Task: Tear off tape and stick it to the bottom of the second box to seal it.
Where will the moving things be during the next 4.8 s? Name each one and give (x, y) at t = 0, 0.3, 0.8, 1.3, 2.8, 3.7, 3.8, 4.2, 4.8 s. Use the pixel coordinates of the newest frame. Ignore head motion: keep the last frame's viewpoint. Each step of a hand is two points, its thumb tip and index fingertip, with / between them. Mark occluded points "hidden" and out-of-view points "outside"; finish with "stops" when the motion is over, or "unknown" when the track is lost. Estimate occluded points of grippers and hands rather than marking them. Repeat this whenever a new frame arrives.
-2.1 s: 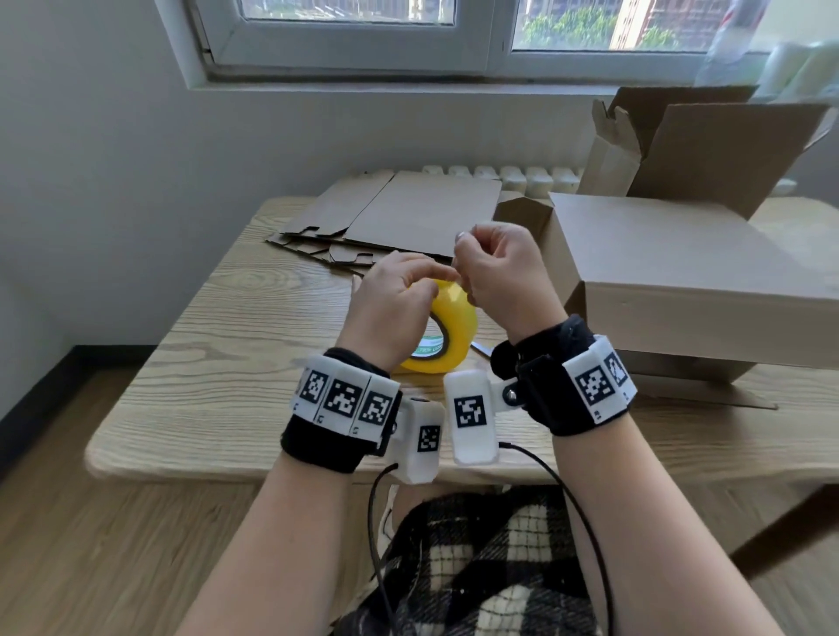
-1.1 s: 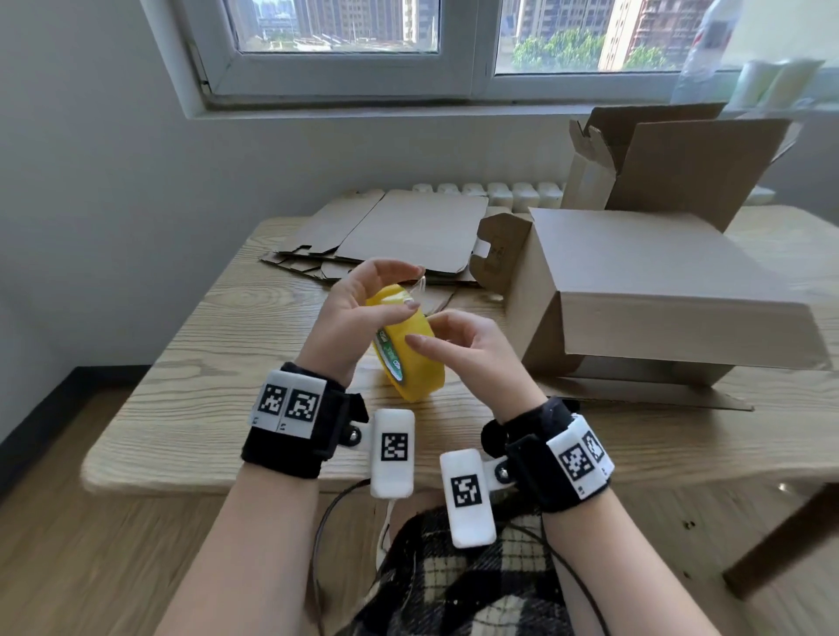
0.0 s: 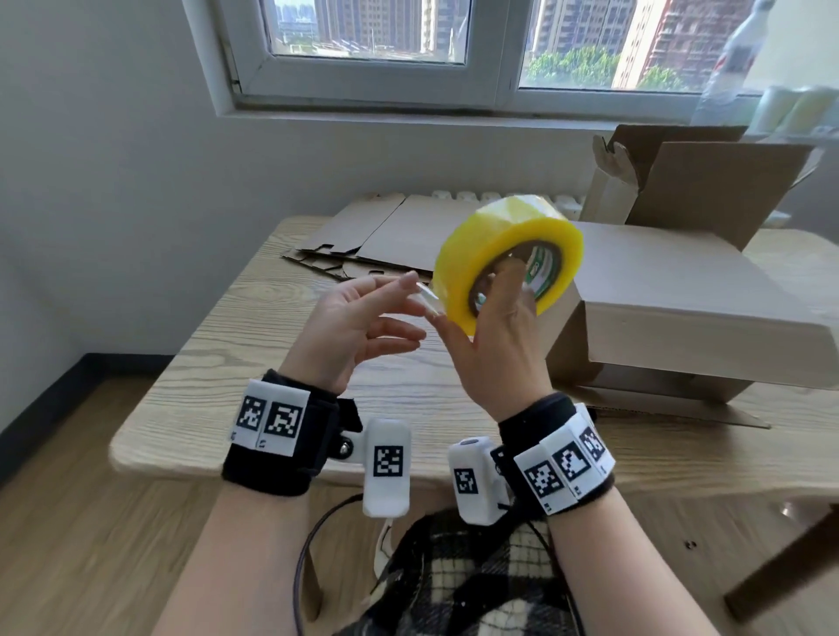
yellow tape roll: (509, 262) (524, 273) (574, 293) (635, 319) (800, 374) outside outside (754, 437) (728, 419)
left hand: (412, 278)/(420, 288) (437, 293)/(424, 295) (479, 340)/(488, 316) (496, 358)/(513, 347) (644, 352)/(627, 318) (535, 324)/(507, 299) (510, 322)/(492, 302) (417, 339)/(399, 328) (391, 347)/(376, 339)
right hand: (432, 309)/(479, 277) (453, 330)/(496, 299) (494, 348)/(545, 312) (524, 353)/(611, 332) (786, 350)/(724, 320) (788, 420)/(832, 386) (809, 415)/(806, 412) (658, 424)/(690, 457) (644, 402)/(686, 458)

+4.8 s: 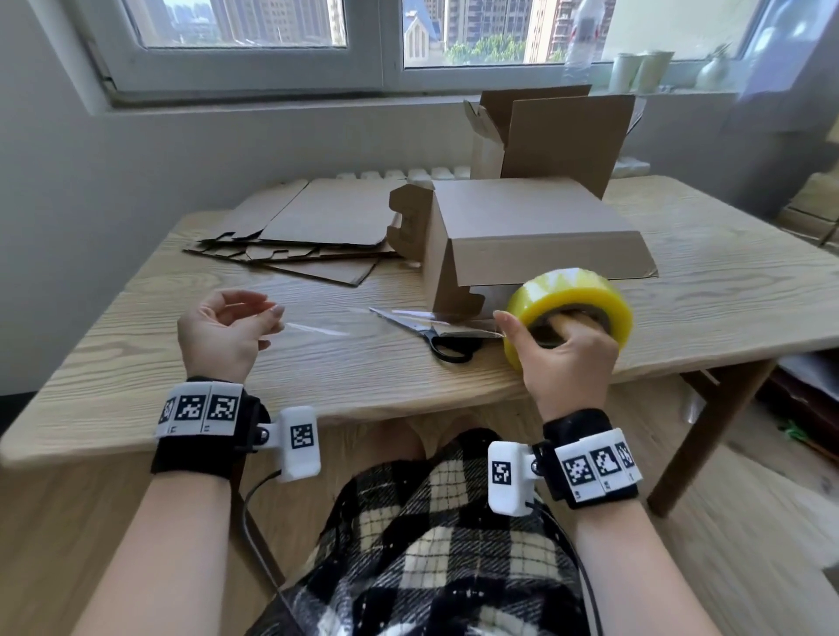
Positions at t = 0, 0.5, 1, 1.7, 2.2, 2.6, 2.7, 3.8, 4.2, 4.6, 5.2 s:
yellow tape roll: (568, 316) (543, 323) (388, 238) (339, 311) stops
black-handled scissors: (434, 337) (434, 337) (418, 333) (395, 326) (399, 326) (408, 327) (407, 328) (350, 292) (288, 279) (283, 291) (285, 320)
left hand: (282, 305)/(264, 299) (207, 285)/(185, 286) (99, 324)/(87, 319) (247, 291)/(239, 290) (342, 358)/(327, 356) (315, 355)/(309, 361) (308, 353)/(303, 357) (297, 354)/(291, 360) (276, 349)/(283, 358) stops
right hand: (499, 312)/(537, 352) (459, 323)/(492, 312) (315, 252)/(343, 273) (412, 316)/(413, 320) (431, 335)/(424, 337) (442, 339)/(437, 339) (443, 338)/(440, 339) (407, 270)/(388, 282) (317, 234)/(327, 250) (292, 234)/(296, 251) (281, 272)/(291, 277)

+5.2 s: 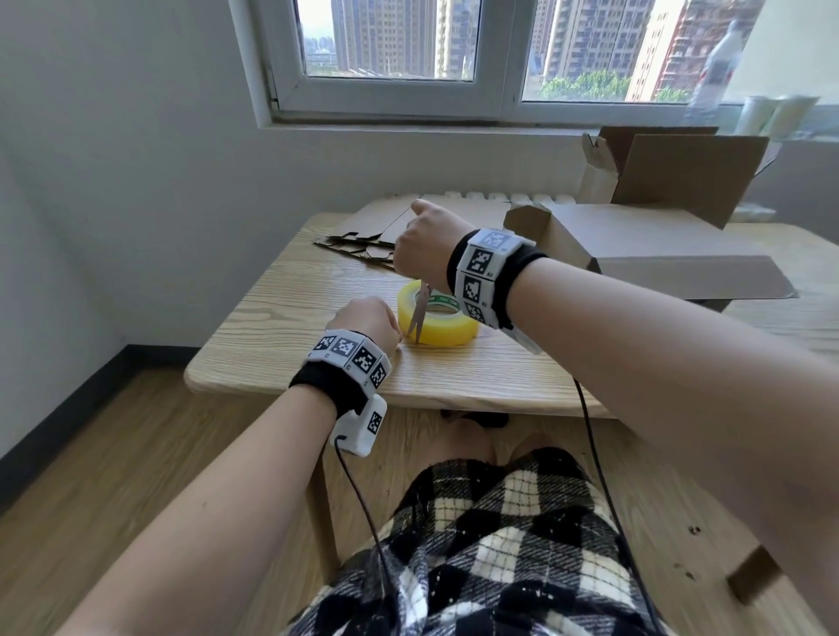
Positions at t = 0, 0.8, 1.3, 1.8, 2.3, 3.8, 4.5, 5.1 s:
black-handled scissors: (421, 307) (462, 272) (450, 300) (461, 293) stops
strip of clear tape: hidden (357, 321) (419, 321) (458, 321) (545, 289) (622, 298) (652, 308) (669, 296)
left hand: (394, 332)/(398, 339) (362, 282)/(365, 290) (430, 273)/(417, 279) (471, 270)/(446, 273) (547, 284)/(518, 267) (562, 294)/(564, 264) (582, 306)/(584, 284) (625, 320)/(599, 302)
right hand: (417, 268)/(430, 272) (496, 253)/(487, 256) (470, 289)/(457, 288) (493, 226)/(482, 266) (601, 262)/(582, 262) (699, 280)/(701, 263) (727, 288)/(737, 270) (760, 258)/(748, 246)

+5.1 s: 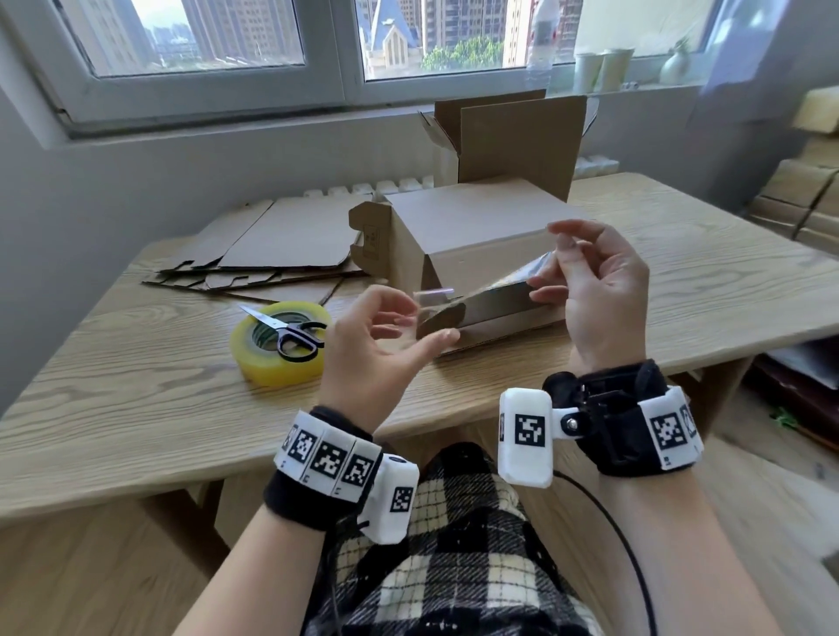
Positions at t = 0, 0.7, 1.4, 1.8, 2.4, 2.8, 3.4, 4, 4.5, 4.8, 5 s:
brown cardboard box: (475, 254) (475, 254) (475, 254) (475, 254) (492, 257) (490, 256) (465, 262) (441, 269) (430, 255) (417, 197) (425, 183)
strip of clear tape: (488, 291) (468, 323) (468, 316) (508, 286) (533, 246) (512, 240) (477, 244) (439, 248) (418, 197) (409, 85) (398, 56)
left hand: (448, 328)/(421, 312) (413, 308)/(409, 307) (368, 301)/(360, 301) (393, 275)/(386, 270) (461, 255)/(452, 233) (458, 263)/(427, 225) (411, 279)/(372, 222) (383, 299)/(332, 223) (344, 234)/(286, 164) (329, 159)/(265, 82) (332, 151)/(290, 93)
right hand: (564, 235)/(550, 224) (534, 323)/(530, 308) (579, 294)/(582, 278) (638, 256)/(624, 255) (620, 240)/(629, 252) (577, 236)/(606, 238) (555, 240)/(580, 236) (500, 302)/(536, 228) (461, 338)/(538, 153) (462, 211)/outside (454, 132)/outside

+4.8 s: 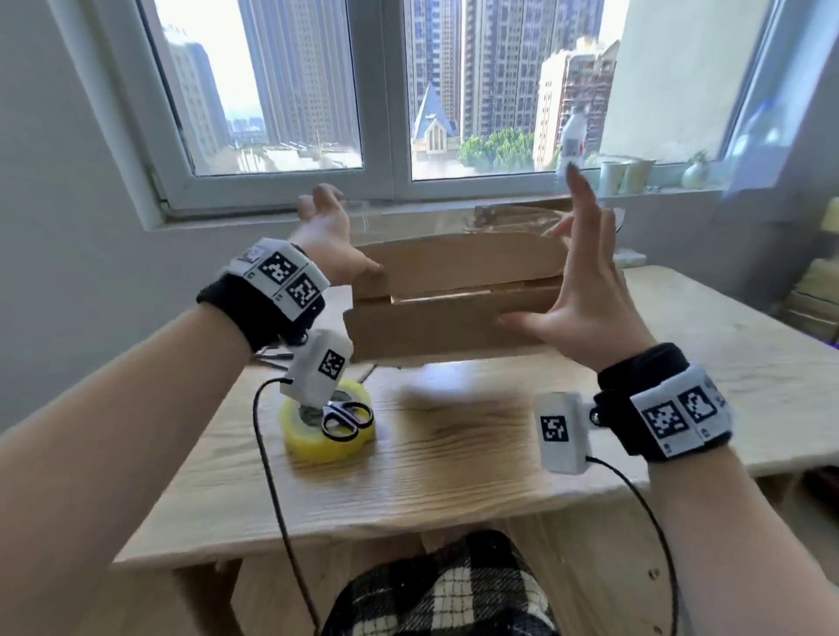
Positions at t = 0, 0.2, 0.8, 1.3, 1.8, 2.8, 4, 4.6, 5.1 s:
strip of clear tape: (456, 218) (449, 196) (458, 241) (456, 230) (452, 217) (454, 230) (446, 255) stops
left hand: (385, 266)/(339, 206) (388, 260)/(358, 214) (415, 275)/(376, 256) (421, 242)/(392, 262) (427, 236)/(380, 223) (433, 245)/(386, 245) (415, 270)/(384, 242) (427, 268)/(387, 240) (428, 268)/(386, 243)
right hand: (497, 320)/(575, 169) (493, 256)/(559, 97) (481, 287)/(516, 198) (476, 251)/(516, 188) (474, 248)/(520, 178) (463, 247)/(485, 202) (503, 235)/(518, 225) (511, 240)/(525, 229) (516, 226)/(532, 231)

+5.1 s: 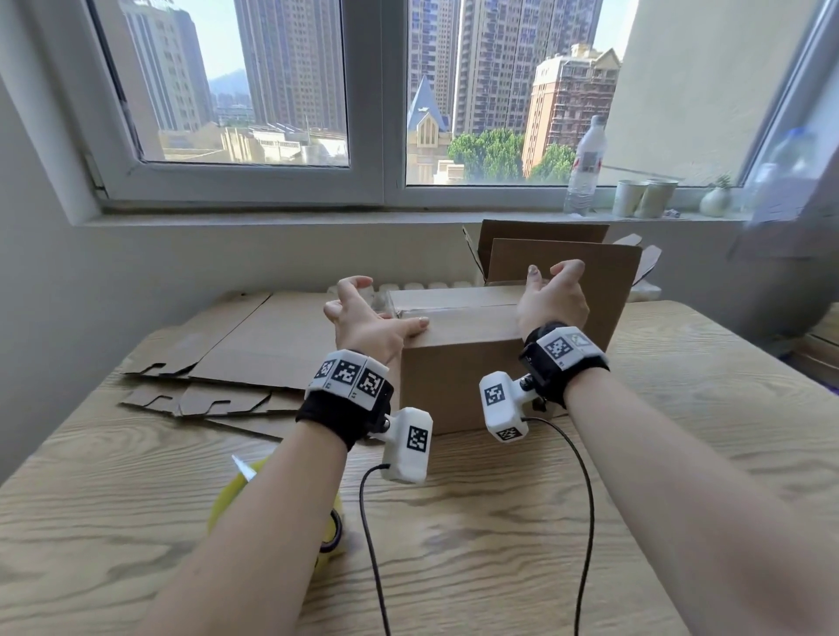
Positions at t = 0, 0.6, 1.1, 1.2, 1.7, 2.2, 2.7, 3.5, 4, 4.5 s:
left hand: (427, 317)/(373, 280) (357, 293)/(347, 281) (361, 301)/(355, 301) (361, 302)/(355, 301) (374, 305)/(368, 301) (375, 311)/(371, 300) (365, 305)/(365, 295) (381, 315)/(362, 305) (374, 317)/(358, 309) (385, 338)/(384, 329)
right hand: (539, 266)/(557, 272) (527, 264)/(546, 278) (526, 271)/(544, 277) (525, 269)/(544, 277) (530, 296)/(540, 266) (513, 266)/(537, 256) (528, 273)/(550, 257) (537, 288)/(545, 259) stops

